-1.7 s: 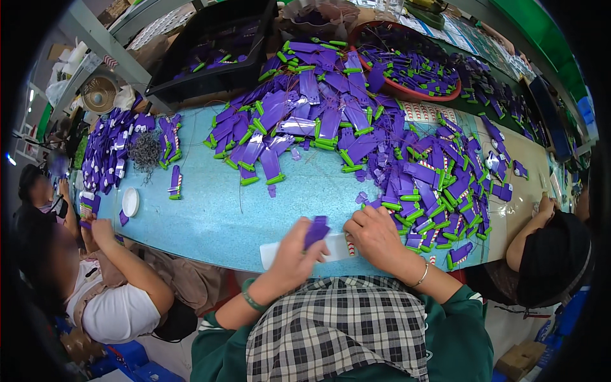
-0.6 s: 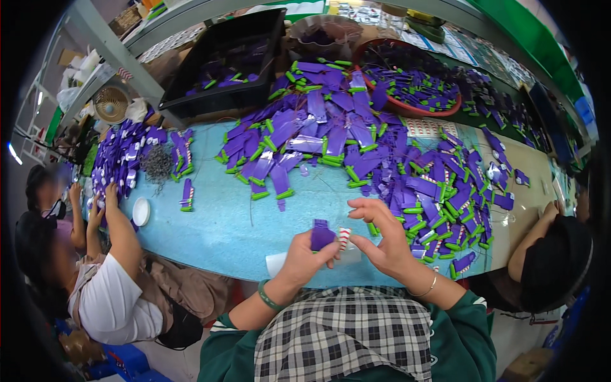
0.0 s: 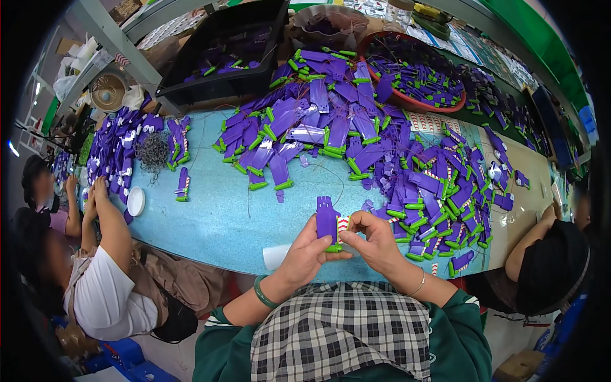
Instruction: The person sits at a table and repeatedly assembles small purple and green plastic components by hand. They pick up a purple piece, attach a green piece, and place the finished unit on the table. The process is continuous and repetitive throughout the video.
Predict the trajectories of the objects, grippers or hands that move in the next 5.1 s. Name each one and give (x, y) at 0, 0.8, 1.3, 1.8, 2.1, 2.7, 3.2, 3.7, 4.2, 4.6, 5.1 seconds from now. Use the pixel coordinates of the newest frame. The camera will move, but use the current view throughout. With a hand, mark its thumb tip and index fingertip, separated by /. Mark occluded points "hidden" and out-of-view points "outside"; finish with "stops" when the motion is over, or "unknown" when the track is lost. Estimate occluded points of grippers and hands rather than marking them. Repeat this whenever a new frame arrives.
purple plastic wing with green tip: (327, 225) (330, 230) (329, 245) (322, 241) (327, 244) (340, 260) (341, 249) (374, 210) (366, 223) (382, 218) (377, 220)
red and white striped sticker: (343, 227) (345, 236) (326, 248) (332, 245) (336, 242) (350, 258) (349, 242) (386, 206) (390, 211) (393, 215) (410, 213)
left hand: (331, 236)/(336, 212) (341, 248)/(345, 228) (326, 232)/(345, 250) (326, 245)/(320, 244) (320, 251)/(325, 252) (328, 261)/(335, 263) (330, 248)/(336, 247) (303, 166)/(307, 160) (296, 164)/(300, 159) (279, 168)/(267, 155) (298, 161)/(291, 148)
right hand: (339, 235)/(343, 231) (344, 235)/(355, 238) (322, 259)/(321, 228) (346, 224)/(333, 216) (339, 232)/(334, 234) (331, 238)/(332, 250) (361, 248)/(359, 250) (380, 221)/(380, 204) (374, 233)/(369, 216) (387, 229)/(386, 212) (385, 234)/(384, 216)

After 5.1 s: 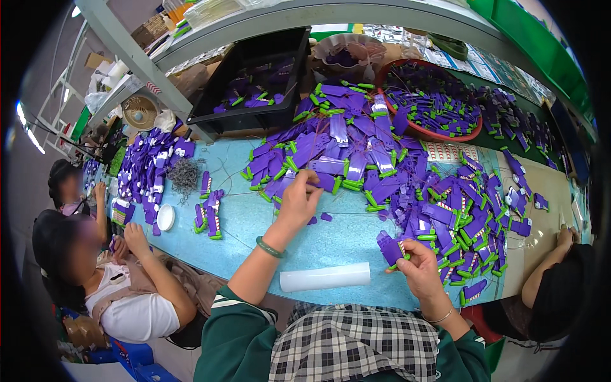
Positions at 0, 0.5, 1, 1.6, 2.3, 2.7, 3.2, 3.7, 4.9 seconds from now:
purple plastic wing with green tip: (390, 250) (428, 243) (420, 253) (419, 254) (359, 227) (377, 226) (359, 254) (333, 269) (326, 254)
red and white striped sticker: (422, 244) (438, 242) (431, 251) (428, 252) (370, 222) (387, 222) (364, 252) (338, 265) hidden
purple plastic wing with green tip: hidden hidden hidden hidden hidden (340, 234) (340, 249) (348, 275) hidden
left hand: (320, 191)/(314, 179) (369, 222)/(377, 217) (375, 196)/(385, 179) (369, 190)/(368, 186) (348, 226)/(351, 219) (339, 238)/(339, 226) (337, 252)/(339, 245) (345, 275)/(345, 269) (327, 257)/(331, 255)
right hand: (397, 264)/(397, 246) (429, 255)/(432, 235) (423, 263)/(427, 246) (420, 265)/(421, 248) (370, 239)/(368, 222) (376, 241)/(374, 224) (373, 265)/(363, 248) (356, 282)/(352, 266) (344, 259)/(343, 255)

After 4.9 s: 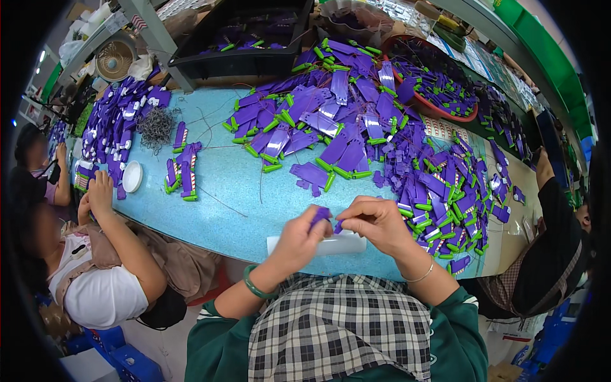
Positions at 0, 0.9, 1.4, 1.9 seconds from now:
purple plastic wing with green tip: (321, 218) (341, 236) (231, 122) (283, 90)
left hand: (323, 221)/(326, 219) (349, 238)/(344, 244) (237, 119)/(240, 118) (289, 88)/(281, 86)
right hand: (343, 223)/(342, 219) (346, 232)/(352, 231) (347, 258)/(345, 231) (338, 255)/(331, 236)

